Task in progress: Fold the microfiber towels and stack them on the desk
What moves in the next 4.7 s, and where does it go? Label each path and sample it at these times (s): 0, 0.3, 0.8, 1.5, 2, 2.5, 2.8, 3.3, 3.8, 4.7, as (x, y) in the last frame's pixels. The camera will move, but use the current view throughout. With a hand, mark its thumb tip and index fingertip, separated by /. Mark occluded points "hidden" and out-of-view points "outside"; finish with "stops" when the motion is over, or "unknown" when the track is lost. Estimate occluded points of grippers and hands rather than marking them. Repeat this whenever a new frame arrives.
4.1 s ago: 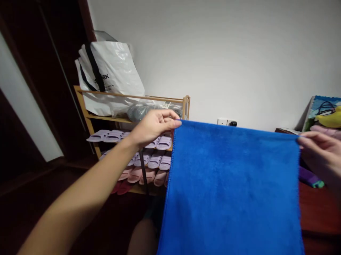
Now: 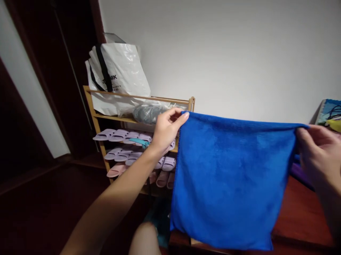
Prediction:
plain blue microfiber towel: (232, 181) (222, 183) (220, 175) (213, 181) (214, 184) (210, 178) (213, 181) (215, 179) (214, 179) (215, 164)
blue towel with green trim: (182, 177) (182, 177) (182, 177) (182, 177) (182, 177) (182, 177) (182, 177) (250, 183) (249, 184) (240, 167)
left hand: (191, 114)/(187, 118) (196, 132)/(191, 136) (198, 126)/(194, 130) (202, 144)/(198, 141) (207, 158)/(205, 150) (209, 156)/(207, 151) (204, 152)/(202, 148) (206, 205)/(211, 189) (204, 204)/(209, 189) (205, 183)/(207, 172)

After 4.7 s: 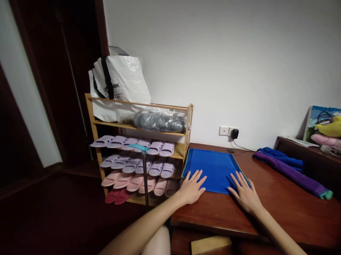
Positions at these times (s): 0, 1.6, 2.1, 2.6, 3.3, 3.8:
plain blue microfiber towel: (214, 169) (211, 156) stops
blue towel with green trim: (239, 170) (233, 160) stops
purple microfiber towel: (290, 172) hidden (286, 170) (264, 166) (266, 172) (251, 190)
left hand: (206, 188)/(207, 177) (204, 167)/(205, 161) unknown

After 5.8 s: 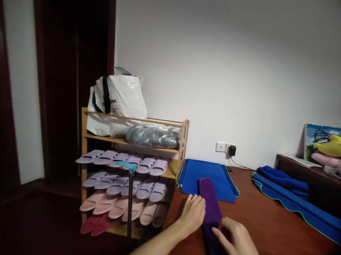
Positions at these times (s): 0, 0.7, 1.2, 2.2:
purple microfiber towel: (212, 212) (215, 217) (216, 211) (220, 236)
left hand: (202, 203)/(203, 208) (205, 206)/(205, 211) (213, 231)/(222, 226) (189, 236)/(203, 229)
right hand: (215, 231)/(218, 239) (226, 223)/(232, 237) (223, 241)/(219, 216) outside/(235, 236)

